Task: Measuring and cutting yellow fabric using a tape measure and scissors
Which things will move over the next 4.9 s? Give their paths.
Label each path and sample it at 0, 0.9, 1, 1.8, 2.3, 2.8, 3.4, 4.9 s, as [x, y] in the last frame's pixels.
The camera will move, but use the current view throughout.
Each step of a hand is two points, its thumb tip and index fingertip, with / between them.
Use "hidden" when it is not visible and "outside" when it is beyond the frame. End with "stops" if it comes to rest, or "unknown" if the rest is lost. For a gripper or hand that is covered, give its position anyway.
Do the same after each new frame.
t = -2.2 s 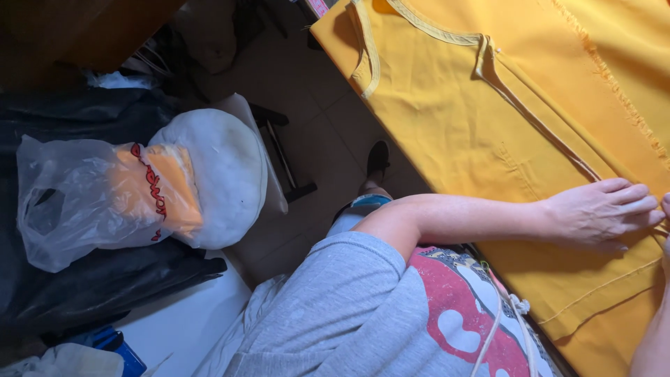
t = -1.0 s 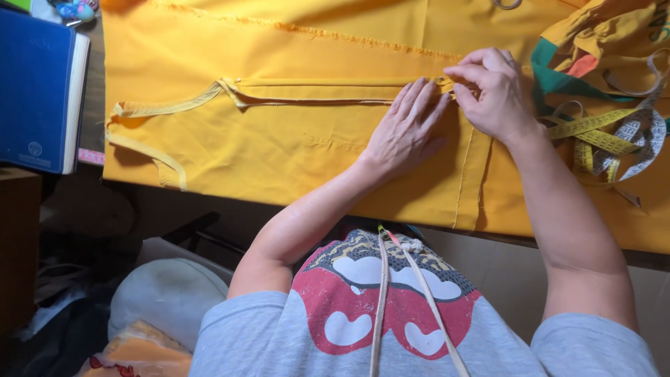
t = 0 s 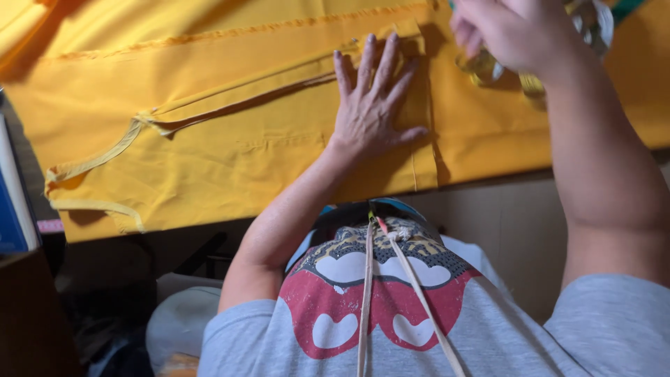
metal scissors: hidden [465, 247] [471, 245] [456, 207] [455, 207] [458, 197] [457, 194] [461, 133]
left hand: [424, 135]/[417, 59] [414, 184]/[430, 161] [415, 182]/[432, 159] [421, 182]/[426, 154] [428, 187]/[426, 156] [422, 185]/[423, 158] [425, 184]/[425, 157] [431, 116]/[419, 47]
right hand: outside/[462, 29] [458, 275]/[457, 246] [466, 276]/[461, 241] [444, 230]/[437, 213] [439, 228]/[443, 222] [442, 217]/[444, 214] [441, 211]/[445, 209] [448, 155]/[452, 153]

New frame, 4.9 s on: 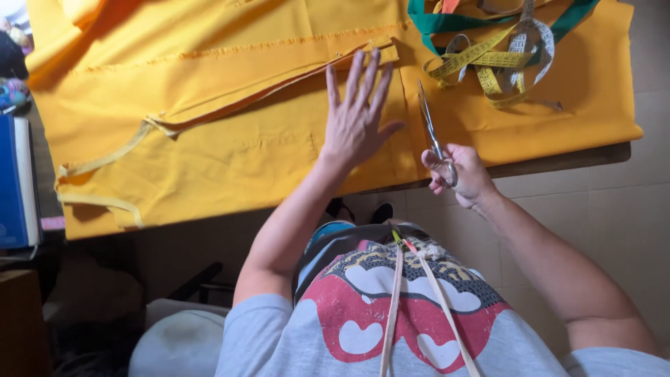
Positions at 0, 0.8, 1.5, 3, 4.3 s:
metal scissors: [433, 136] [428, 109] [425, 80] [443, 46] outside
left hand: [407, 124]/[391, 64] [403, 119]/[374, 59] [402, 121]/[376, 59] [404, 115]/[379, 54] [407, 98]/[379, 45]
right hand: [424, 157]/[429, 159] [425, 134]/[425, 136] [419, 97]/[424, 111] [455, 66]/[459, 74] [490, 3]/outside

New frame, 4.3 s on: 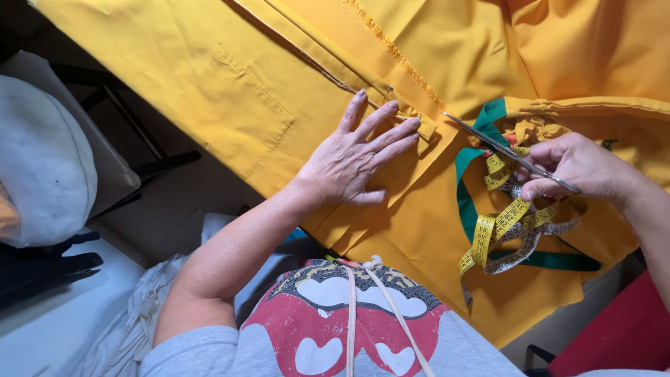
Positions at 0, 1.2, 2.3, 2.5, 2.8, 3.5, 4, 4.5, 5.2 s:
metal scissors: [508, 153] [491, 140] [458, 123] [459, 121] [444, 115] [438, 109] [426, 98] [416, 87] [393, 73]
left hand: [386, 194]/[417, 134] [385, 195]/[418, 135] [377, 198]/[415, 137] [378, 197]/[414, 137] [376, 200]/[415, 138] [336, 71]/[312, 47] [342, 73]/[265, 12] stops
right hand: [521, 198]/[521, 183] [504, 186]/[518, 175] [465, 167]/[482, 160] [466, 168]/[484, 161] [451, 158]/[456, 138] [445, 156]/[457, 138] [434, 146]/[453, 129] [425, 133]/[440, 116] [402, 121]/[420, 107]

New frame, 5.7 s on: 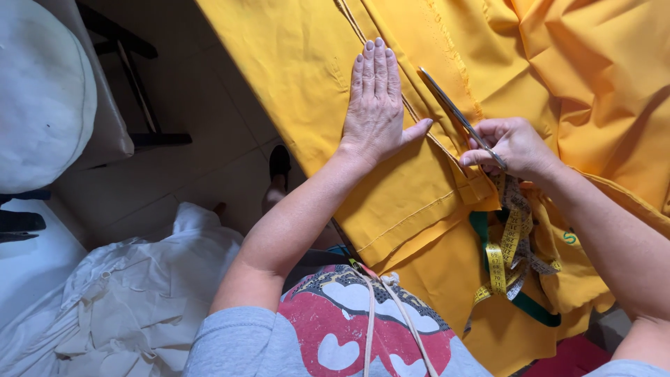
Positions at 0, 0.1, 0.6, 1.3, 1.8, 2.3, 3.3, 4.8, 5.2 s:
metal scissors: [464, 120] [460, 115] [452, 102] [434, 86] [424, 76] [409, 48] [390, 7] [438, 33] [288, 95]
left hand: [433, 120]/[391, 51] [435, 121]/[391, 50] [421, 84]/[382, 55] [383, 56]/outside [384, 61]/outside [383, 62]/outside [383, 68]/outside outside outside
right hand: [460, 162]/[476, 153] [456, 155]/[468, 146] [449, 144]/[460, 136] [432, 127]/[446, 124] [416, 115]/[437, 110] [402, 92]/[420, 87] [385, 57]/[399, 50] [433, 69]/[445, 72] [262, 147]/[280, 130]

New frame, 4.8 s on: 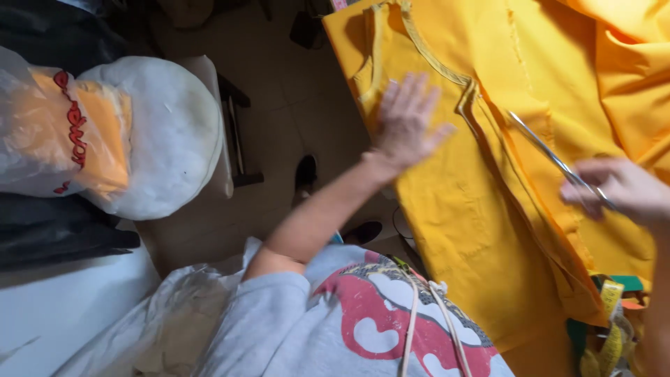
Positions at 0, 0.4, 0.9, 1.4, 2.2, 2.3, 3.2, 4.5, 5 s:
metal scissors: [565, 170] [426, 198] [324, 147] [321, 101] [333, 100] [333, 99] [340, 107] [367, 94] [373, 79]
left hand: [456, 126]/[442, 86] [357, 89]/[338, 78] [355, 71]/[351, 73] [350, 71]/[354, 68] [352, 85]/[357, 85] [351, 84]/[357, 83] [346, 67]/[351, 69] [351, 78]/[358, 75] [353, 68]/[358, 67]
right hand: [560, 198]/[567, 199] [404, 240]/[413, 223] [298, 162]/[301, 164] [292, 110]/[293, 109] [311, 107]/[304, 110] [309, 108]/[303, 109] [312, 122]/[316, 134] [342, 121]/[353, 127] [359, 99]/[364, 111]

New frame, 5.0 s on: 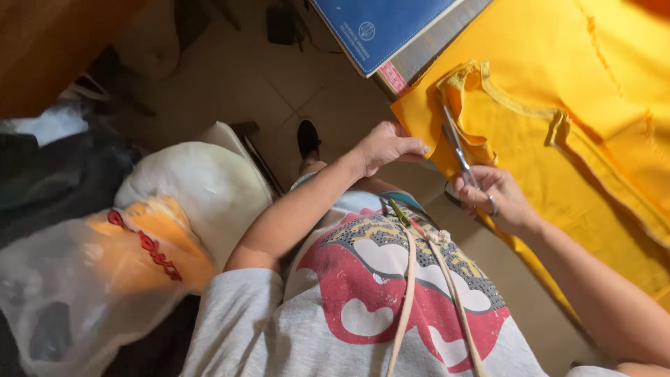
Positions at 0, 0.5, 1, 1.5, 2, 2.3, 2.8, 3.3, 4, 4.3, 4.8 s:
metal scissors: [461, 159] [463, 154] [463, 153] [458, 141] [455, 131] [452, 127] [447, 122] [546, 87] [438, 34] [440, 43] [469, 143]
small yellow fabric scrap: hidden [422, 119] [421, 118] [420, 116] [422, 113] [420, 112] [418, 118] outside [318, 58] stops
left hand: [430, 147]/[431, 139] [437, 114]/[428, 119] [439, 119]/[429, 118] [439, 117]/[431, 116] [440, 117]/[433, 116] [442, 116]/[433, 116] [443, 124]/[433, 123] [374, 2]/outside [422, 134]/[432, 105] [409, 83]/[412, 95] [414, 84]/[411, 89]
right hand: [457, 189]/[459, 191] [456, 187]/[463, 187] [456, 183]/[461, 186] [455, 171]/[457, 177] [450, 162]/[458, 171] [442, 162]/[453, 167] [435, 154]/[448, 158] [486, 134]/[507, 131] [426, 87]/[456, 72] [423, 85]/[451, 83] [422, 171]/[452, 162]

